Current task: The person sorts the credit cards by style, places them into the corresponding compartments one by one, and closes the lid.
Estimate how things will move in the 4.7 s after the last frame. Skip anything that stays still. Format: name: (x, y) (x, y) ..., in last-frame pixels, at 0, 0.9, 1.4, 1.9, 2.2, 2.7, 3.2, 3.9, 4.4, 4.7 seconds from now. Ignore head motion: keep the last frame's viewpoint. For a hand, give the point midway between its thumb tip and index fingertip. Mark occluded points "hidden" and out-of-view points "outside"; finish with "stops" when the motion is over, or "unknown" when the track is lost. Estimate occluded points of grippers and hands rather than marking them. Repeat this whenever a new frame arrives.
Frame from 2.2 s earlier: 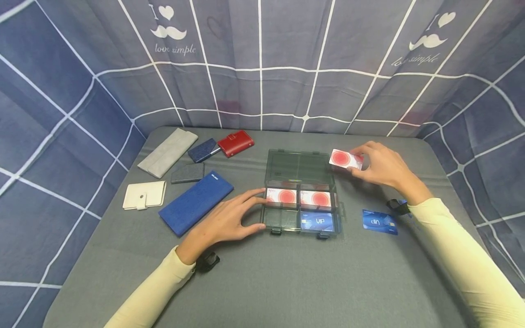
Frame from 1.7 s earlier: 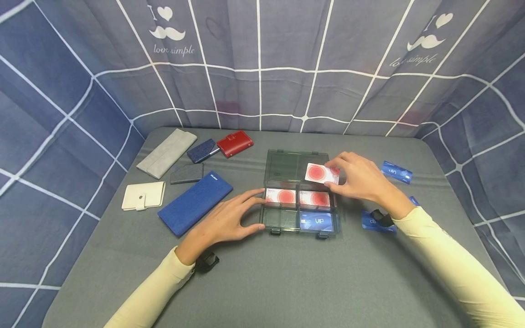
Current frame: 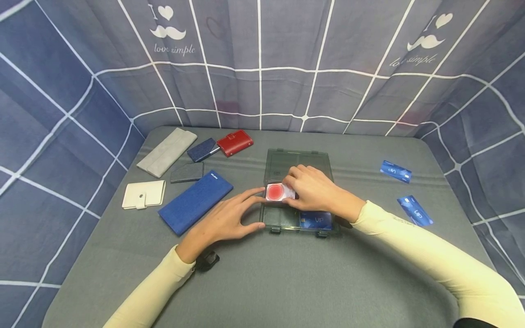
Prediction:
right hand: (284, 194) (292, 186) (323, 174) (348, 169) (364, 168) (383, 166) (396, 170) (403, 175) (400, 174) (396, 173)

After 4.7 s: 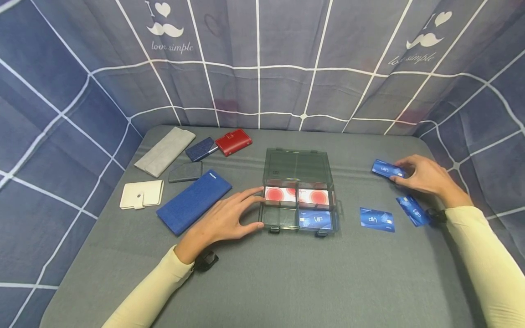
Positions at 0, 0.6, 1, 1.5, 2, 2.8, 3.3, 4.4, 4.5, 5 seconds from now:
blue VIP card: (388, 170) (369, 171) (351, 180) (334, 200) (323, 213) (317, 216) stops
right hand: (395, 172) (375, 174) (357, 184) (339, 202) (327, 215) (321, 218) (319, 221) (358, 214) (363, 215) (380, 221)

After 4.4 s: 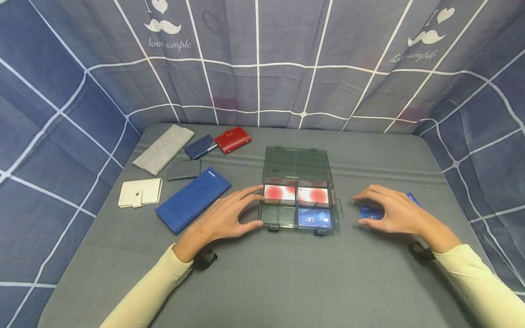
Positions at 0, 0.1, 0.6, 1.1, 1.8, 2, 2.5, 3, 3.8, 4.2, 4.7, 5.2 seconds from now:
blue VIP card: (373, 214) (373, 214) (376, 217) (376, 216) (370, 205) (362, 201) (336, 199) (307, 206) (285, 210) (279, 210) stops
right hand: (357, 213) (362, 214) (379, 220) (380, 220) (375, 208) (367, 205) (339, 201) (309, 208) (287, 211) (280, 211) (278, 212) (276, 213)

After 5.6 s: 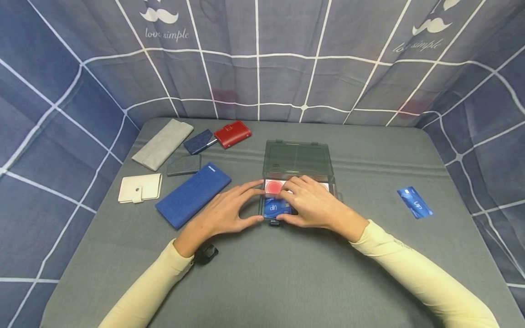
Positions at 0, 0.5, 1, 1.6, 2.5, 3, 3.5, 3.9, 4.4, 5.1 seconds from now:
blue VIP card: (415, 202) (415, 202) (415, 202) (415, 202) (415, 202) (414, 199) (417, 200) (417, 200) (404, 192) (356, 183)
right hand: (276, 209) (292, 202) (326, 188) (356, 182) (402, 192) (413, 200) (422, 204) (422, 204) (406, 195) (356, 184)

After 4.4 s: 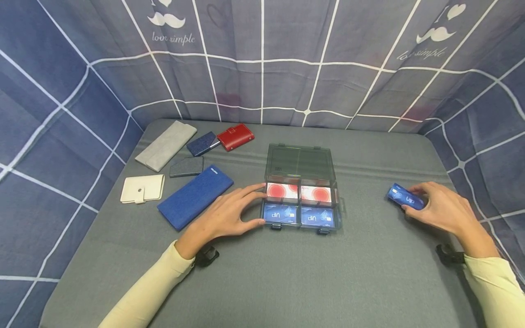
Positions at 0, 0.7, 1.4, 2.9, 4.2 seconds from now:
blue VIP card: (407, 198) (359, 187) (317, 196) (282, 209) (281, 213)
right hand: (408, 201) (358, 189) (315, 199) (280, 211) (303, 196)

